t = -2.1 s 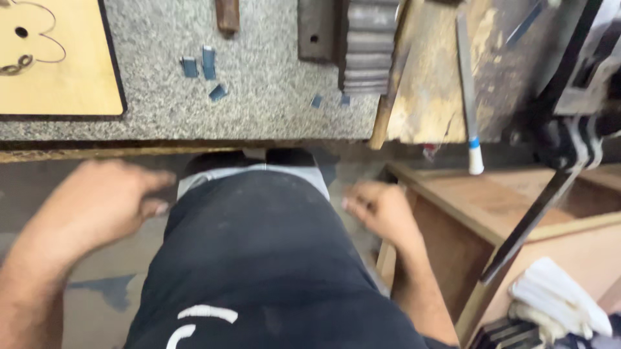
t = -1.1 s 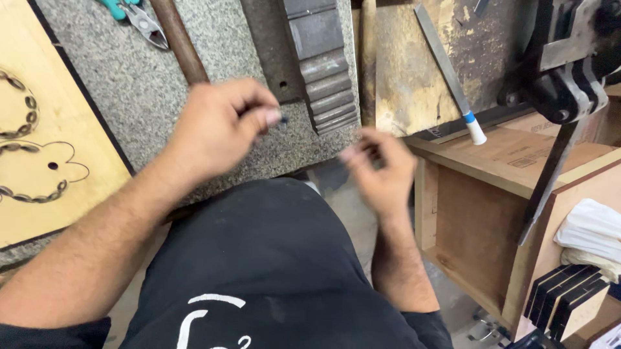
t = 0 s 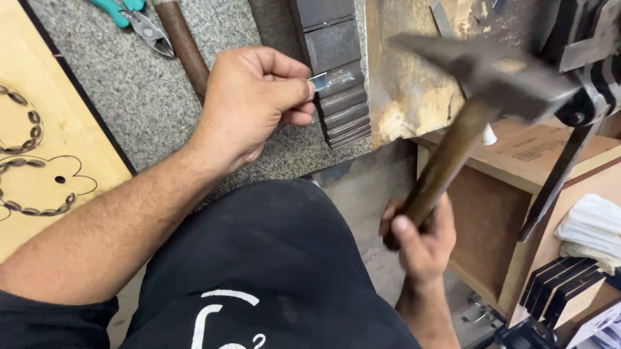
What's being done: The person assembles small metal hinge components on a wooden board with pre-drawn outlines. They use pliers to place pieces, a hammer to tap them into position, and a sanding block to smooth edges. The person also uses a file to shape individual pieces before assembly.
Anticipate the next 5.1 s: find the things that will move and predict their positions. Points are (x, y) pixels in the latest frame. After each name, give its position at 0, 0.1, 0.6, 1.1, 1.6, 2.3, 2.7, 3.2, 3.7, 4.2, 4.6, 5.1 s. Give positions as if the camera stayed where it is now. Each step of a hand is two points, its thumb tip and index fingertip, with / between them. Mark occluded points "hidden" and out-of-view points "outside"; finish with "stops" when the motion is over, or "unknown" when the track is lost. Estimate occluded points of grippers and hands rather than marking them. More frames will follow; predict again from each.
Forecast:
wooden-handled cross-peen hammer: (470, 124) (422, 155) (400, 170) (381, 161) (415, 180) (392, 167) (398, 170) (384, 160) (407, 154) (394, 151) (396, 153) (407, 176)
small blue steel piece: (318, 82) (319, 84) (320, 84) (315, 83) (319, 82) (319, 83) (319, 86) (314, 82) (316, 85) (304, 89) (307, 82) (316, 85)
left hand: (309, 81)/(307, 78) (307, 83)/(307, 80) (306, 83)/(305, 80) (307, 83)/(305, 84) (307, 82)/(306, 80) (305, 82)/(306, 80) (306, 82)/(303, 81) (306, 83)/(304, 81) (302, 83)/(300, 77) (295, 92)/(311, 73) (299, 78)/(295, 72) (305, 87)/(301, 83)
right hand: (398, 218)/(422, 173) (382, 233)/(420, 192) (369, 240)/(407, 216) (364, 235)/(397, 207) (372, 243)/(408, 215) (371, 243)/(407, 213) (371, 243)/(406, 214) (365, 237)/(399, 207) (374, 236)/(414, 205) (372, 231)/(408, 201) (373, 232)/(410, 201) (370, 241)/(412, 215)

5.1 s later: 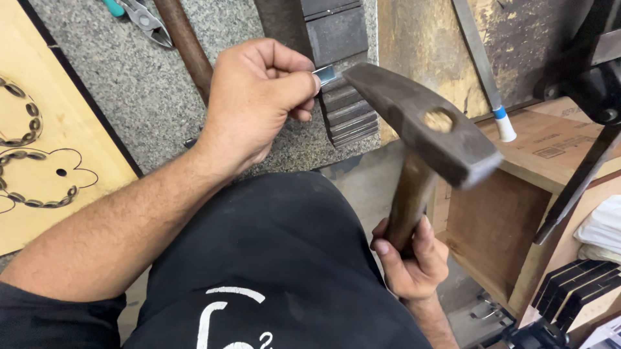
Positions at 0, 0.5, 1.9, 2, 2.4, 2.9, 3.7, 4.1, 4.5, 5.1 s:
wooden-handled cross-peen hammer: (419, 170) (396, 161) (398, 158) (405, 168) (397, 151) (454, 140) (451, 139) (450, 141) (428, 141) (405, 155)
small blue steel piece: (325, 75) (322, 76) (326, 71) (325, 73) (324, 69) (299, 139) hidden hidden (321, 131) (321, 131)
left hand: (313, 76)/(309, 73) (314, 78)/(309, 73) (314, 76)/(310, 70) (314, 75)/(310, 70) (315, 75)/(309, 69) (292, 138)/(290, 132) (349, 117)/(352, 110) (348, 148)/(347, 139) (319, 70)/(317, 76) (323, 74)/(319, 84)
right hand: (378, 238)/(424, 213) (373, 234)/(411, 208) (375, 241)/(416, 213) (376, 241)/(417, 216) (377, 237)/(416, 207) (396, 232)/(446, 196) (401, 232)/(449, 199) (400, 230)/(446, 196) (391, 229)/(435, 197) (386, 228)/(425, 197)

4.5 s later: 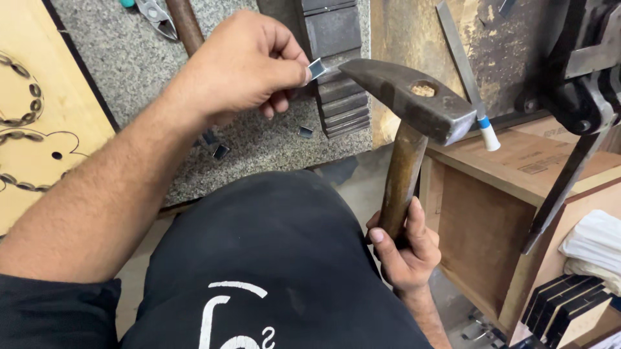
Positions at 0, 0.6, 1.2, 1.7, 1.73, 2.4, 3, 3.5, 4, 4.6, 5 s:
wooden-handled cross-peen hammer: (410, 143) (389, 156) (394, 156) (406, 170) (389, 159) (421, 182) (398, 159) (393, 159) (395, 167) (400, 161) (403, 145)
right hand: (376, 230)/(416, 197) (371, 229)/(406, 197) (369, 233)/(405, 204) (372, 231)/(407, 204) (369, 229)/(400, 200) (376, 242)/(418, 212) (373, 238)/(410, 205) (373, 238)/(411, 209) (371, 236)/(408, 207) (370, 232)/(409, 204) (374, 226)/(412, 196)

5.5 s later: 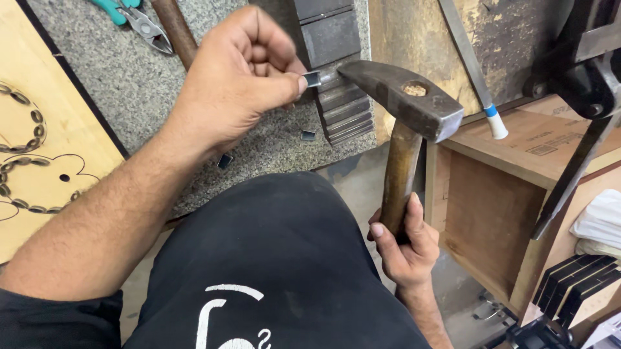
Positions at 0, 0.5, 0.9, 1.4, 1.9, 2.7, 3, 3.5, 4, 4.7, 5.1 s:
wooden-handled cross-peen hammer: (406, 142) (406, 144) (405, 144) (407, 178) (382, 155) (411, 173) (409, 161) (388, 147) (430, 96) (401, 122) (401, 122)
small blue steel piece: (308, 136) (308, 136) (308, 136) (308, 136) (308, 136) (308, 136) (308, 136) (308, 136) (308, 136) (246, 197) (214, 228)
small blue steel piece: (311, 80) (304, 83) (312, 79) (316, 77) (313, 75) (315, 74) (317, 73) (318, 71) (280, 87) (265, 176) (212, 213)
left hand: (300, 77)/(290, 58) (301, 81)/(304, 68) (304, 73)/(298, 62) (300, 73)/(281, 41) (303, 73)/(281, 42) (300, 69)/(279, 39) (302, 71)/(279, 41) (303, 68)/(279, 37) (266, 92)/(273, 72) (261, 184)/(261, 165) (214, 232)/(212, 200)
right hand: (376, 226)/(416, 194) (376, 227)/(415, 192) (375, 227)/(414, 193) (370, 239)/(416, 218) (365, 232)/(398, 202) (371, 237)/(405, 211) (373, 237)/(416, 212) (373, 232)/(405, 200) (412, 157)/(443, 133) (308, 153)/(304, 147) (231, 199)/(226, 181)

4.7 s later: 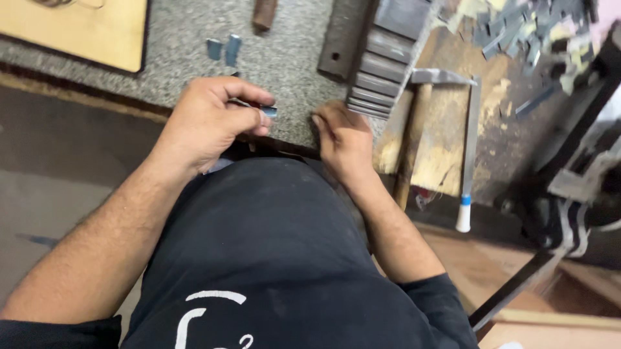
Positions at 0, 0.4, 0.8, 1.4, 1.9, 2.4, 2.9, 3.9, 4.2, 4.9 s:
small blue steel piece: (254, 107) (209, 116) (86, 45) outside outside outside outside outside outside outside
small blue steel piece: (268, 112) (204, 107) (85, 39) outside outside outside outside outside outside outside
left hand: (260, 116)/(270, 101) (195, 125)/(211, 98) (84, 58)/(96, 35) outside outside outside outside outside outside outside
right hand: (312, 121)/(313, 112) (225, 113)/(230, 95) (117, 58)/(136, 49) (31, 2)/outside outside outside outside outside outside outside

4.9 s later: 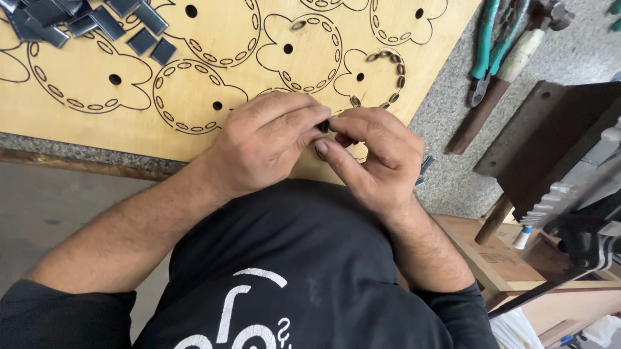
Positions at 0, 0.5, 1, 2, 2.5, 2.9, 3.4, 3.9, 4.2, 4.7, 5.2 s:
small blue steel piece: (327, 126) (327, 116) (326, 115) (327, 116) (326, 113) (319, 123) (313, 99) (315, 98) (313, 100) (309, 74) (310, 76)
small blue steel piece: (321, 126) (322, 117) (320, 118) (322, 119) (321, 116) (314, 123) (316, 111) (317, 98) (318, 90) (321, 58) (324, 21)
left hand: (318, 131)/(322, 108) (320, 122)/(324, 97) (309, 115)/(323, 100) (304, 111)/(327, 99) (315, 113)/(323, 98) (313, 131)/(321, 115) (298, 104)/(297, 73) (310, 104)/(322, 71) (312, 91)/(324, 72) outside (311, 14)/(323, 1)
right hand: (321, 144)/(336, 122) (321, 137)/(336, 113) (326, 133)/(344, 109) (330, 135)/(346, 110) (323, 134)/(340, 106) (311, 140)/(320, 107) (316, 112)/(320, 86) (311, 109)/(322, 88) (312, 110)/(330, 99) (303, 99)/(308, 79) (384, 79)/(397, 68)

